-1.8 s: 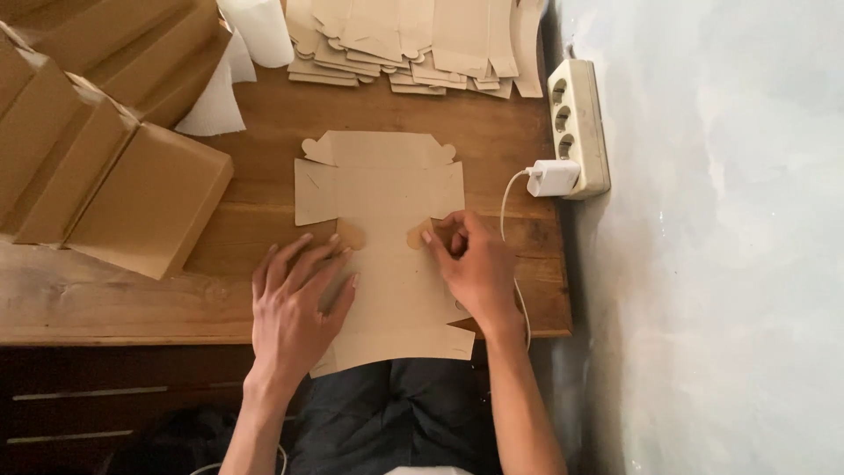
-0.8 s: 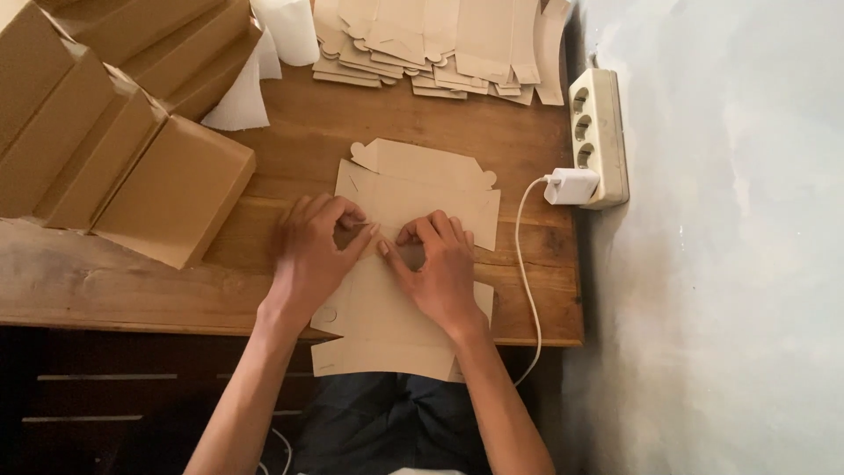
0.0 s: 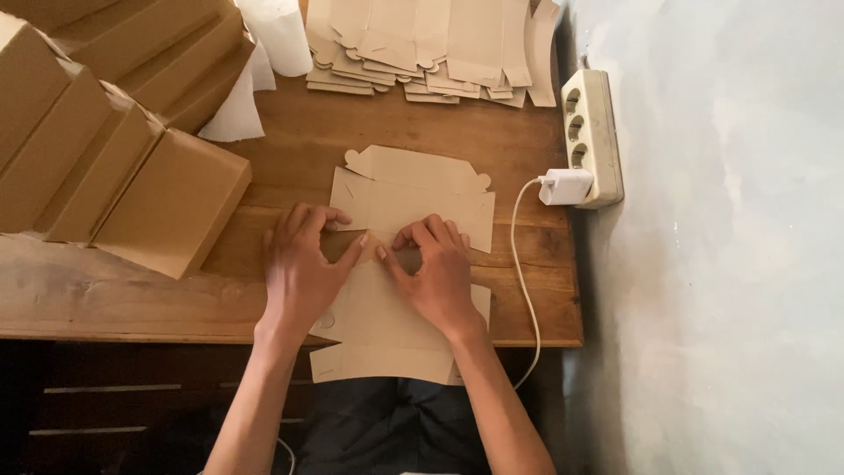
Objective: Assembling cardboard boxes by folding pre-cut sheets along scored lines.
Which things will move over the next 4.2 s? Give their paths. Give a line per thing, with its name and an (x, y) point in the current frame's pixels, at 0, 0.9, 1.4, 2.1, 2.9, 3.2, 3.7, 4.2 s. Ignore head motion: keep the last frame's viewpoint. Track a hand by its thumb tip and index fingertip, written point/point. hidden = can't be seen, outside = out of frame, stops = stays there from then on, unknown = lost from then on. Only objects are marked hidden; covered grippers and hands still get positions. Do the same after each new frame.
left hand: (360, 239)/(346, 226) (357, 252)/(344, 237) (360, 251)/(350, 240) (315, 253)/(311, 235) (322, 265)/(339, 239) (334, 274)/(347, 246) (391, 312)/(358, 248) (445, 327)/(433, 258)
right hand: (380, 251)/(397, 249) (379, 249)/(397, 249) (375, 251)/(393, 250) (344, 253)/(364, 256) (471, 230)/(476, 232) (466, 242)/(477, 247) (466, 252)/(453, 252) (439, 261)/(438, 256)

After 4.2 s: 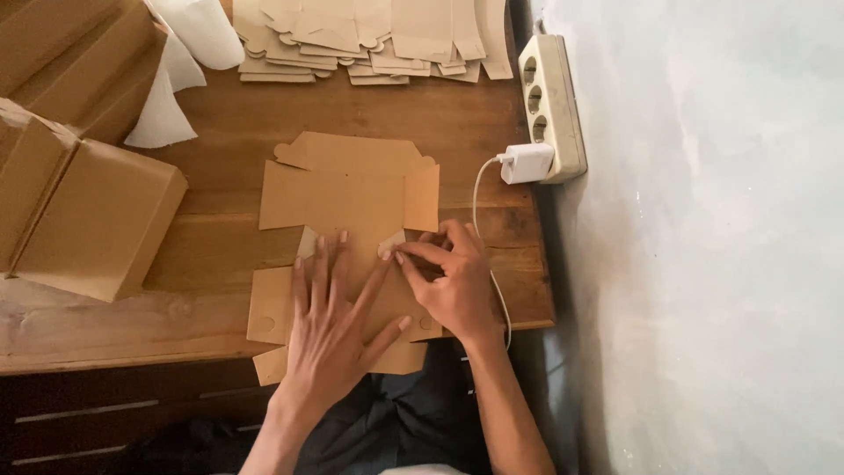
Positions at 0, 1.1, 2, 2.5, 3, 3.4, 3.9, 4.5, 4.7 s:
left hand: (408, 321)/(387, 252) (409, 311)/(383, 252) (411, 315)/(385, 255) (410, 315)/(383, 255) (410, 315)/(383, 255) (411, 313)/(382, 253) (408, 313)/(382, 259) (310, 286)/(311, 263) (291, 270)/(285, 248)
right hand: (396, 253)/(394, 249) (402, 247)/(433, 236) (394, 228)/(431, 217) (408, 258)/(427, 224) (395, 230)/(419, 206) (400, 248)/(421, 205) (398, 238)/(418, 195) (325, 256)/(361, 239) (323, 257)/(359, 239)

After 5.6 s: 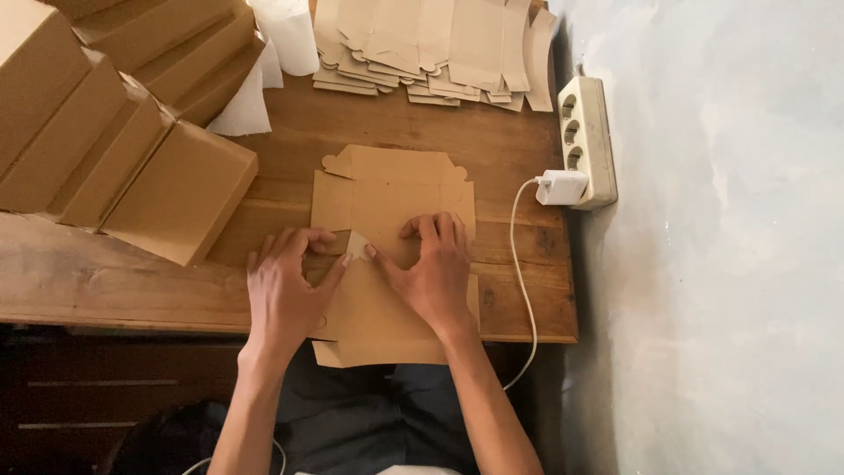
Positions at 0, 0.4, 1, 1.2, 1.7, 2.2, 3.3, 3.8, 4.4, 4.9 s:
flat die-cut cardboard box blank: (393, 253) (392, 252) (394, 254) (394, 254) (394, 255) (388, 255) (378, 228) stops
left hand: (347, 260)/(331, 244) (347, 237)/(333, 222) (346, 260)/(334, 246) (344, 257)/(332, 244) (344, 238)/(334, 220) (350, 247)/(331, 240) (331, 279)/(353, 274) (438, 300)/(406, 251) (435, 279)/(415, 231) (437, 275)/(415, 224)
right hand: (368, 249)/(406, 238) (371, 250)/(405, 238) (373, 249)/(406, 238) (369, 248)/(404, 237) (370, 249)/(404, 236) (432, 249)/(442, 233) (512, 242)/(498, 221) (485, 248)/(491, 233) (482, 258)/(482, 232) (439, 281)/(442, 241)

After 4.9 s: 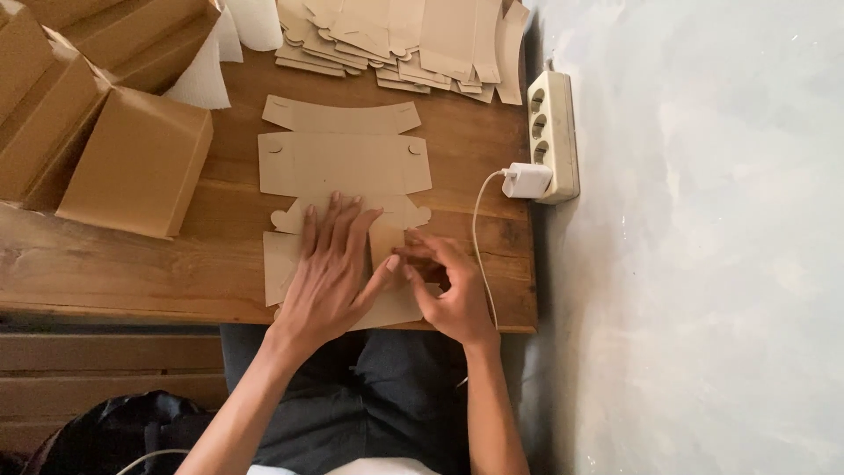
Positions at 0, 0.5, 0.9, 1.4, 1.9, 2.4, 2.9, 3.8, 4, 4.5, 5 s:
left hand: (401, 263)/(380, 211) (388, 270)/(387, 237) (388, 270)/(391, 231) (389, 269)/(391, 231) (388, 269)/(392, 229) (399, 278)/(391, 230) (397, 277)/(390, 230) (397, 277)/(389, 232) (397, 277)/(389, 232) (396, 278)/(389, 233) (317, 282)/(268, 244)
right hand: (403, 269)/(406, 229) (396, 271)/(417, 273) (401, 224)/(427, 231) (402, 248)/(426, 248) (403, 262)/(423, 264) (403, 232)/(427, 233) (402, 275)/(425, 266) (404, 237)/(428, 230) (405, 256)/(426, 249) (405, 251)/(429, 240) (406, 243)/(426, 225)

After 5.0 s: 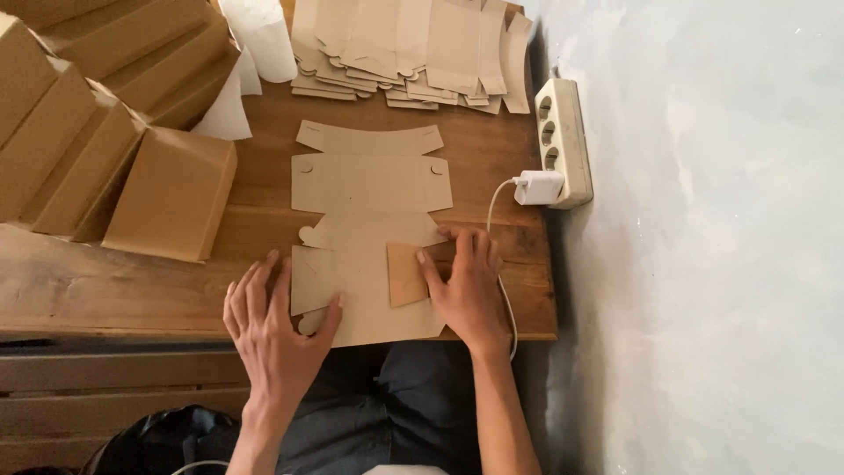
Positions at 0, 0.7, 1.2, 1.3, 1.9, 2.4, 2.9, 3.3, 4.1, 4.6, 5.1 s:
left hand: (336, 296)/(289, 262) (340, 294)/(292, 252) (336, 279)/(287, 249) (331, 267)/(289, 245) (343, 291)/(328, 249) (341, 296)/(300, 254) (343, 257)/(298, 217) (339, 295)/(294, 251) (340, 286)/(303, 237) (343, 273)/(302, 226) (345, 289)/(319, 233)
right hand: (419, 255)/(439, 236) (413, 275)/(394, 255) (410, 273)/(386, 260) (410, 273)/(385, 259) (359, 271)/(391, 255) (368, 272)/(390, 232) (368, 270)/(393, 236) stops

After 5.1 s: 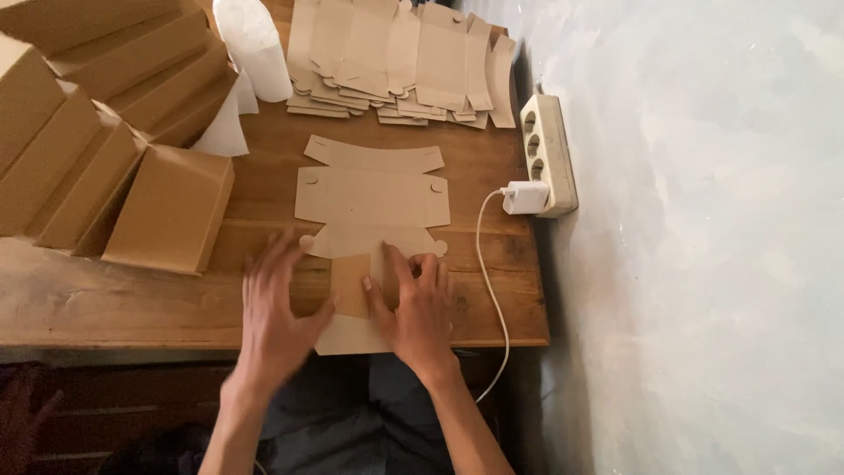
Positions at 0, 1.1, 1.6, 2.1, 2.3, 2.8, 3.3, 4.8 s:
flat die-cut cardboard box blank: (372, 243) (362, 330) (346, 353) (364, 256) (369, 237) (379, 229) stops
right hand: (367, 279)/(386, 248) (380, 376)/(405, 328) (380, 386)/(399, 343) (384, 297)/(399, 252) (390, 268)/(396, 236) (364, 272)/(402, 230) (369, 271)/(398, 236) (370, 266)/(396, 232)

